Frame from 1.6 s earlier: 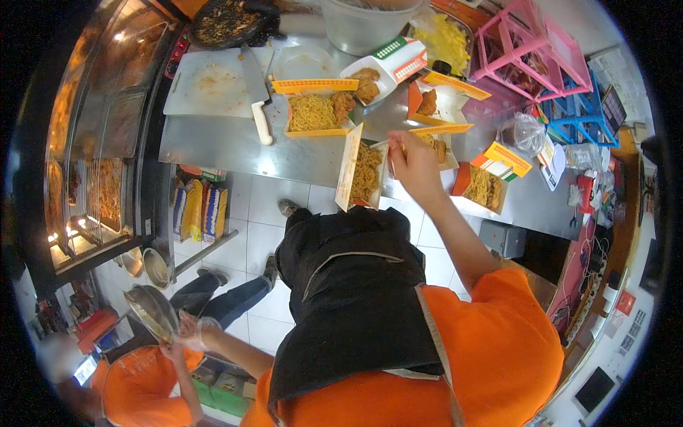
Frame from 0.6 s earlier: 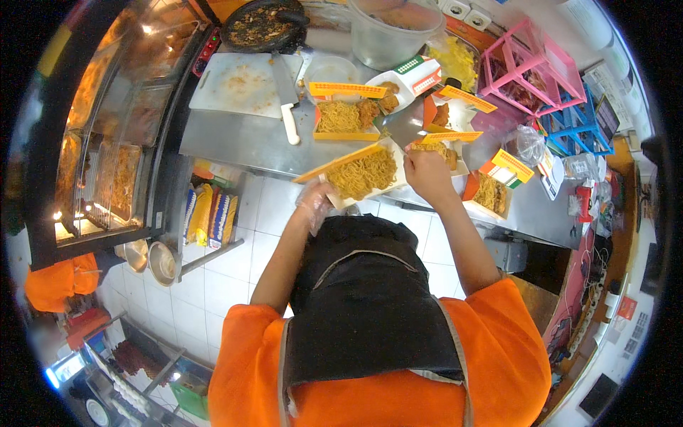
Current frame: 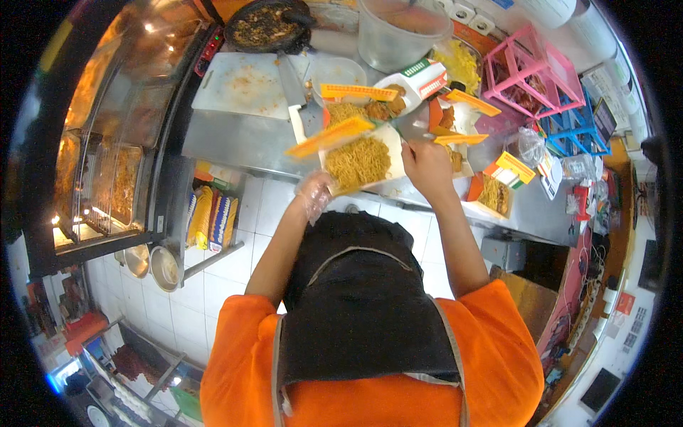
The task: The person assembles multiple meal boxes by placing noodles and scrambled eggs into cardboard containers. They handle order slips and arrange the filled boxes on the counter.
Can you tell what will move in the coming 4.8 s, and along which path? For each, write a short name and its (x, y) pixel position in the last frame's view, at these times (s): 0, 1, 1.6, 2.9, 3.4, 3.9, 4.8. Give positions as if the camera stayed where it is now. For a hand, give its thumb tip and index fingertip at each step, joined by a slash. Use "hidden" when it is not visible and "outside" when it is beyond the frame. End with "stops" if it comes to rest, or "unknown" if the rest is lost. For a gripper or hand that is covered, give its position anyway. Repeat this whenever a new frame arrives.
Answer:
yellow cardboard box of noodles: (357, 160) (357, 163) (375, 161) (388, 164) stops
left hand: (331, 180)/(338, 168) (332, 181)/(332, 165) (338, 183)/(332, 172) (402, 113)/(405, 105) (444, 80)/(448, 68) (428, 82)/(423, 64) (432, 82)/(428, 70)
right hand: (404, 149)/(409, 155) (379, 179)/(388, 170) (488, 99)/(488, 97) (443, 92)/(445, 92) (447, 94)/(450, 90) (435, 84)/(442, 81) (418, 78)/(426, 72)

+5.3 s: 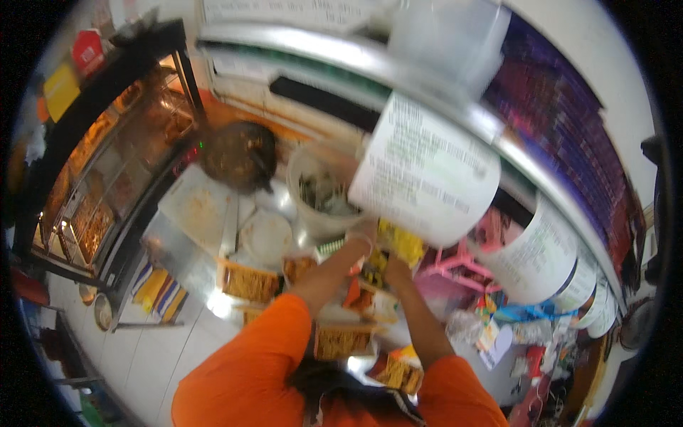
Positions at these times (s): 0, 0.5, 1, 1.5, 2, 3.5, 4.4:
black serving scoop: hidden (384, 254) (378, 257) (392, 261) (404, 271) hidden hidden
left hand: (368, 250)/(369, 238) (356, 267)/(359, 256) (355, 264)/(356, 255) (360, 255)/(372, 243) (233, 321)/(235, 314) (365, 287)/(372, 272) (355, 253)/(357, 244)
right hand: (385, 270)/(388, 257) (383, 261)/(387, 254) (380, 254)/(378, 257) (400, 259)/(403, 265) (414, 272)/(412, 278) (387, 266)/(395, 257) (393, 267)/(395, 257)

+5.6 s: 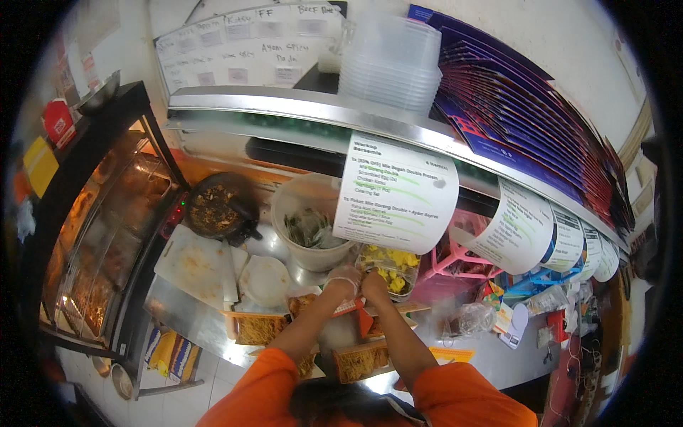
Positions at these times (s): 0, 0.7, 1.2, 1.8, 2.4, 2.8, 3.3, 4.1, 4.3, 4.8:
yellow cardboard box of noodles: (307, 365) (307, 365) (307, 365) (307, 365) (307, 365) (307, 365) (307, 365) (307, 365) (280, 378) (284, 369)
black serving scoop: hidden (385, 271) (364, 271) (377, 276) (388, 279) (391, 281) (398, 276) (319, 377) (295, 361) (313, 362)
left hand: (355, 288)/(355, 268) (347, 286)/(353, 270) (350, 284)/(352, 273) (352, 289)/(356, 266) (366, 285)/(380, 266) (372, 286)/(379, 263) (369, 284)/(374, 268) (256, 373)/(234, 365) (270, 374)/(257, 366) (273, 372)/(265, 359)
right hand: (364, 278)/(374, 273) (385, 270)/(383, 274) (364, 280)/(368, 274) (384, 276)/(392, 281) (393, 278)/(399, 283) (397, 282)/(402, 286) (407, 279)/(411, 284) (336, 377)/(330, 378) (305, 373)/(302, 354) (316, 381)/(323, 363)

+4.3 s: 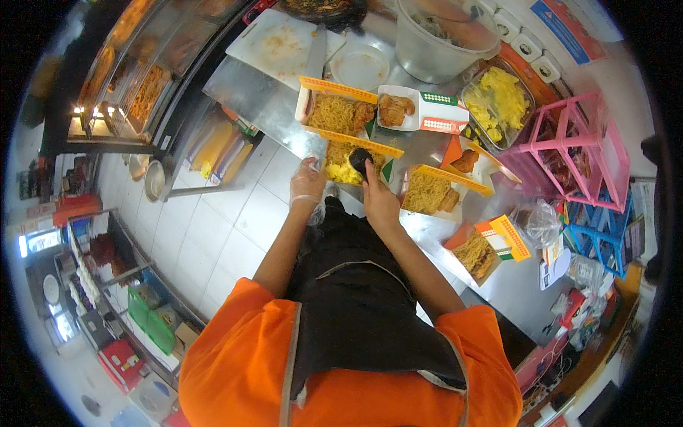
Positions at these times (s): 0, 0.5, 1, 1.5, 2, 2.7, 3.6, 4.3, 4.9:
yellow cardboard box of noodles: (348, 163) (345, 161) (355, 180) stops
black serving scoop: (361, 163) (384, 173) (491, 121) hidden hidden hidden hidden hidden hidden
left hand: (324, 173)/(313, 162) (328, 173)/(325, 157) (309, 194)/(305, 177) (331, 226)/(337, 219) (392, 277)/(391, 270) (476, 330)/(473, 329) (425, 362)/(424, 359) (431, 360)/(430, 353) (426, 360)/(424, 356)
right hand: (366, 182)/(372, 157) (374, 194)/(390, 177) (498, 121)/(513, 117) (382, 343)/(391, 336) (430, 369)/(432, 363) (433, 416)/(434, 414) outside outside outside

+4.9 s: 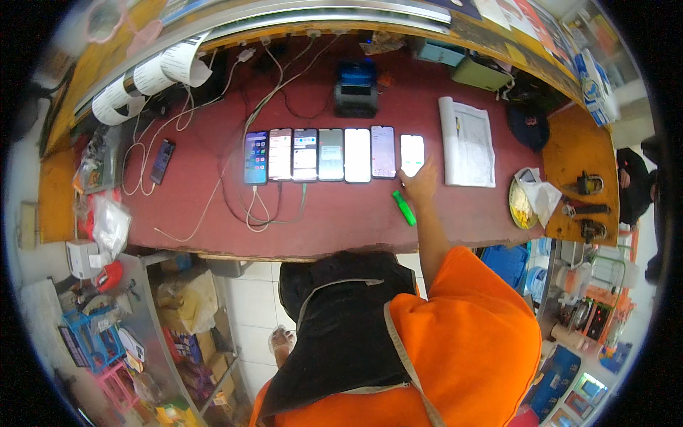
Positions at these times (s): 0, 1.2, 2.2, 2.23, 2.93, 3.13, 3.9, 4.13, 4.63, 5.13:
left hand: (279, 328)/(281, 326) (329, 376)/(330, 373) (299, 374)/(301, 369) (303, 373)/(305, 368) (340, 375)/(341, 373) (346, 385)/(346, 382) (265, 426)/(266, 425) outside outside outside
right hand: (401, 168)/(431, 152) (287, 349)/(279, 341) (291, 273)/(286, 266) (288, 273)/(283, 267) (258, 380)/(253, 378) (266, 326)/(265, 320) (220, 380)/(221, 376) (197, 426)/(196, 424) (205, 425)/(205, 422) outside

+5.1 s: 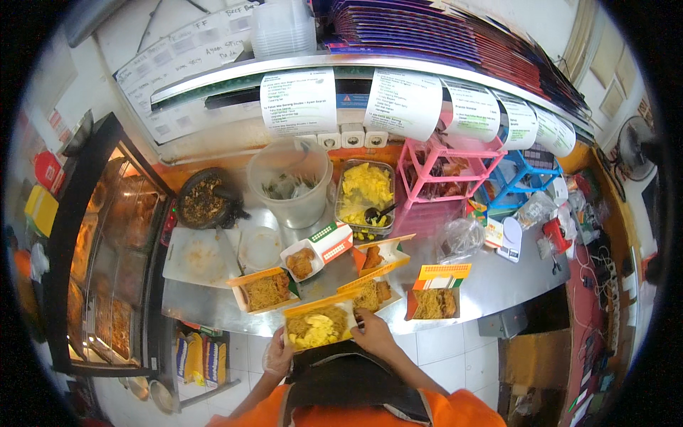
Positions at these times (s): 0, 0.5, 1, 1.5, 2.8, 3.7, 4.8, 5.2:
yellow cardboard box of noodles: (318, 326) (479, 290) (496, 290) (493, 283) (490, 280) (484, 283) stops
left hand: (294, 341)/(289, 325) (451, 316)/(446, 284) (363, 258)/(359, 239) (282, 158)/(259, 134) (235, 233)/(229, 220) (253, 251)/(250, 243) (267, 253)/(266, 244) (259, 255)/(259, 249)
right hand: (356, 326)/(359, 316) (499, 312)/(505, 291) (514, 301)/(518, 294) (512, 295)/(516, 293) (494, 278)/(499, 268) (439, 252)/(439, 240) (303, 233)/(298, 199) (302, 232)/(298, 198)

